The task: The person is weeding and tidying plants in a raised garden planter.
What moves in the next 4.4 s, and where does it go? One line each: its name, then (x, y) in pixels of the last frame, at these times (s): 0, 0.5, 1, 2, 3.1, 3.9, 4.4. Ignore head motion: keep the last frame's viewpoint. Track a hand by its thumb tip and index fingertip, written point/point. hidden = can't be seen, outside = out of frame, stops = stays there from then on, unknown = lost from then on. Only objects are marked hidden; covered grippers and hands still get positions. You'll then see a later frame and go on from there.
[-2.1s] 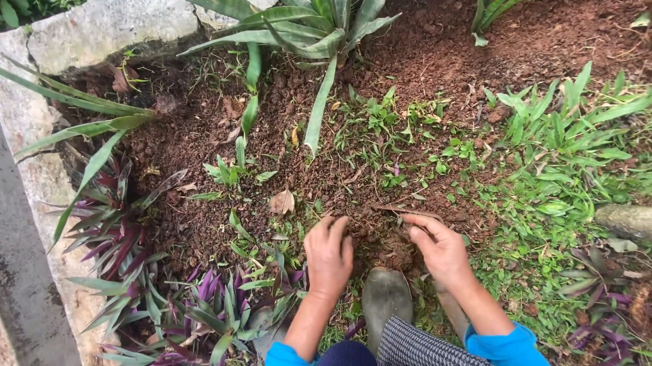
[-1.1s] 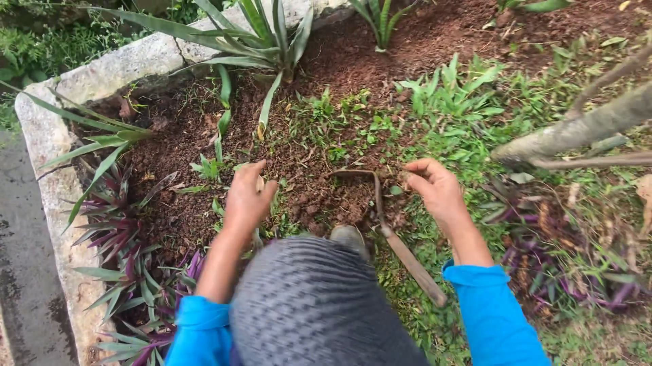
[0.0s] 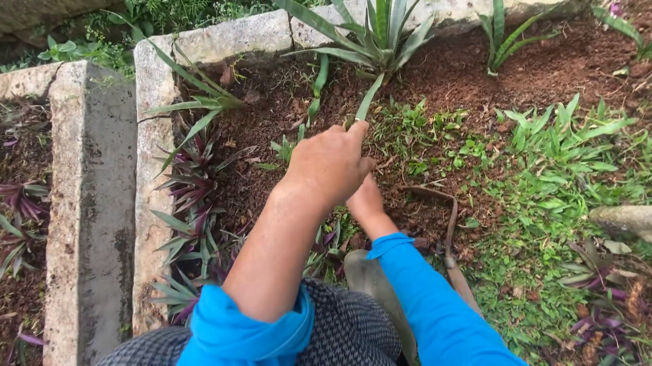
left hand: (371, 163)/(357, 133) (397, 157)/(386, 124) (407, 149)/(387, 121) (390, 145)/(373, 110) (416, 143)/(397, 109) (454, 160)/(442, 121) (459, 164)/(441, 132)
right hand: (345, 189)/(355, 168) (406, 174)/(401, 167) (401, 167)/(399, 162) (360, 184)/(367, 164) (430, 136)/(438, 123) (642, 324)/(650, 322) (548, 232)/(548, 218)

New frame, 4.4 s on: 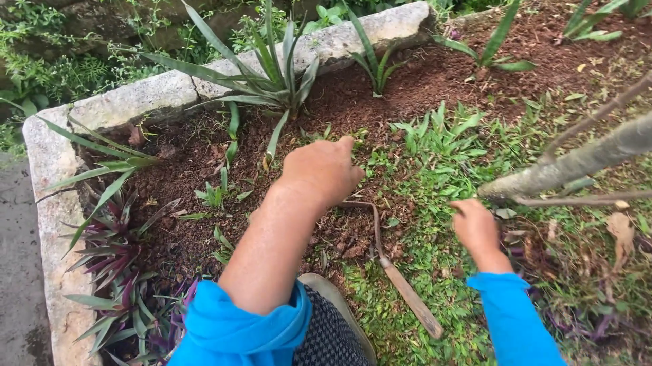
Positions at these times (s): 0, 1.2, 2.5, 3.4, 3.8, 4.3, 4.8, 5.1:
bunch of leafy green weeds: hidden hidden hidden (340, 166) (404, 202) (496, 255) (583, 270) (559, 274)
left hand: (362, 174)/(343, 151) (354, 159)/(337, 139) (336, 158)/(321, 140) (328, 156)/(310, 133) (340, 156)/(322, 141) (389, 176)/(369, 149) (345, 183)/(337, 146) (336, 188)/(327, 150)
right hand: (458, 213)/(456, 202) (387, 173)/(382, 171) (336, 173)/(341, 173) (333, 174)/(340, 168) (324, 193)/(328, 186) (490, 263)/(485, 251) (588, 278)/(593, 271) (569, 281)/(577, 277)

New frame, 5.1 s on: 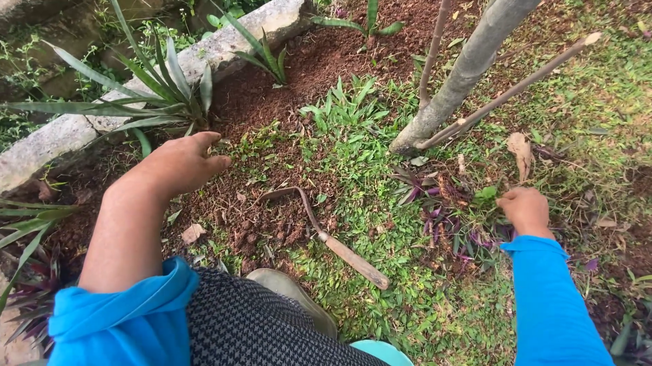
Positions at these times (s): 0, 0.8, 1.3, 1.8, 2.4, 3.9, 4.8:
curved hand hoe with wooden handle: (321, 233) (321, 233) (321, 233) (321, 233) (325, 234) (371, 208) (371, 208)
left hand: (228, 161)/(214, 131) (232, 152)/(217, 122) (235, 153)/(221, 122) (219, 136)/(208, 141) (221, 161)/(204, 146) (221, 153)/(206, 143) (224, 153)/(208, 138)
right hand: (494, 197)/(500, 191) (486, 196)/(498, 182) (552, 174)/(560, 165) (438, 220)/(439, 196) (344, 268)/(348, 259) (292, 206)/(288, 200) (312, 181)/(306, 172)

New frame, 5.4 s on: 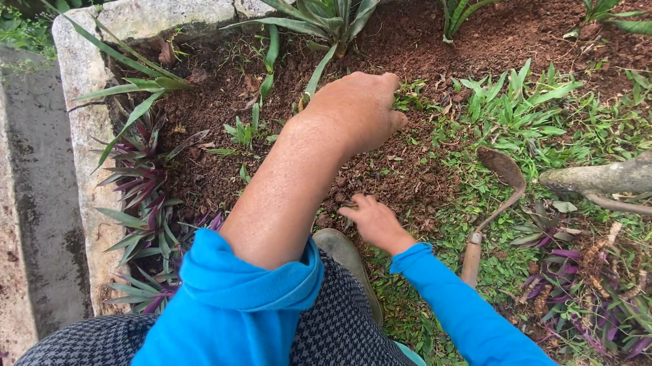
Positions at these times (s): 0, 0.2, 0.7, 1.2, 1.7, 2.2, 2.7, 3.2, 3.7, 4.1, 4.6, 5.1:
curved hand hoe with wooden handle: (478, 233) (478, 233) (478, 233) (478, 233) (492, 249) (462, 315) (468, 195) (444, 167) (453, 193) (467, 168) (464, 159) (491, 184)
left hand: (400, 121)/(384, 94) (396, 118)/(380, 88) (356, 145)/(342, 108) (363, 164)/(353, 106) (371, 166)/(359, 115) (419, 167)/(404, 105) (418, 169)/(404, 110) (403, 165)/(390, 111) (387, 166)/(376, 115) (417, 162)/(398, 122) (435, 169)/(420, 126) (444, 171)/(432, 126)
right hand: (361, 219)/(343, 209) (354, 228)/(349, 226) (372, 250)/(368, 248) (629, 294)/(642, 291) (468, 286)/(496, 271) (464, 342)/(470, 318) (462, 229)/(475, 211) (447, 202)/(460, 188) (454, 225)/(465, 209) (467, 200)/(481, 184) (463, 191)/(475, 175) (491, 211)/(501, 195)

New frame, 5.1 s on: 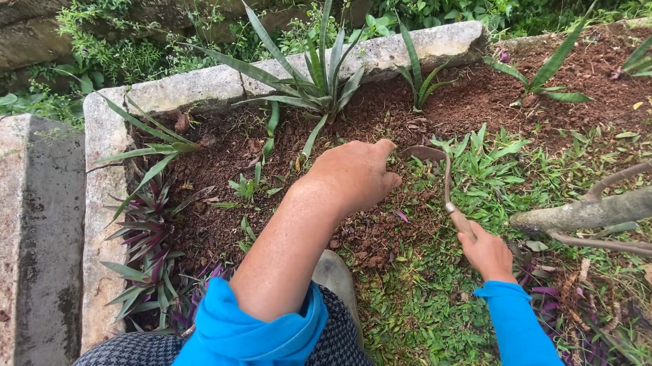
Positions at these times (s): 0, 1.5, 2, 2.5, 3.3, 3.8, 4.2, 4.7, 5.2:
curved hand hoe with wooden handle: (448, 203) (394, 191) (391, 188) (394, 196) (422, 200) (450, 267) stops
left hand: (396, 183)/(386, 152) (386, 181)/(378, 150) (394, 178)/(384, 151) (404, 176)/(389, 157) (403, 175)/(385, 150) (399, 196)/(402, 172) (328, 209)/(318, 185) (330, 209)/(312, 191) (334, 211)/(314, 192)
right hand: (458, 232)/(466, 218) (402, 229)/(413, 213) (401, 221)/(411, 204) (404, 225)/(413, 207) (419, 237)/(433, 225) (388, 190)/(398, 172) (357, 138)/(362, 129) (373, 121)/(388, 107) (349, 142)/(354, 127)

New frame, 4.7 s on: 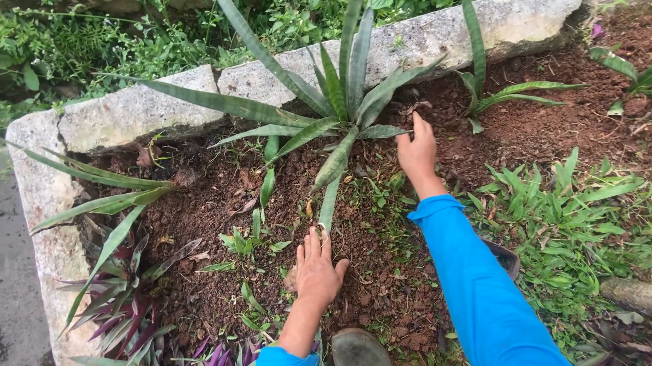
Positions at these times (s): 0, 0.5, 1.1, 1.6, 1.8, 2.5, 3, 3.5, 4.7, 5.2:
short dark twig: hidden hidden hidden hidden hidden hidden hidden hidden (372, 300) outside
left hand: (343, 264)/(320, 236) (349, 267)/(322, 236) (334, 276)/(322, 248) (329, 308)/(321, 291) (318, 291)/(311, 284) (345, 333)/(342, 315) (299, 326)/(278, 304) (261, 344)/(253, 324) (300, 357)/(289, 328) (297, 362)/(288, 351)
right hand: (402, 135)/(423, 113) (368, 167)/(375, 145) (351, 257)/(338, 244) (341, 257)/(333, 242) (348, 283)/(341, 262) (353, 313)/(347, 300) (292, 301)/(291, 292) (320, 323)/(321, 319) (377, 332)/(380, 328) outside

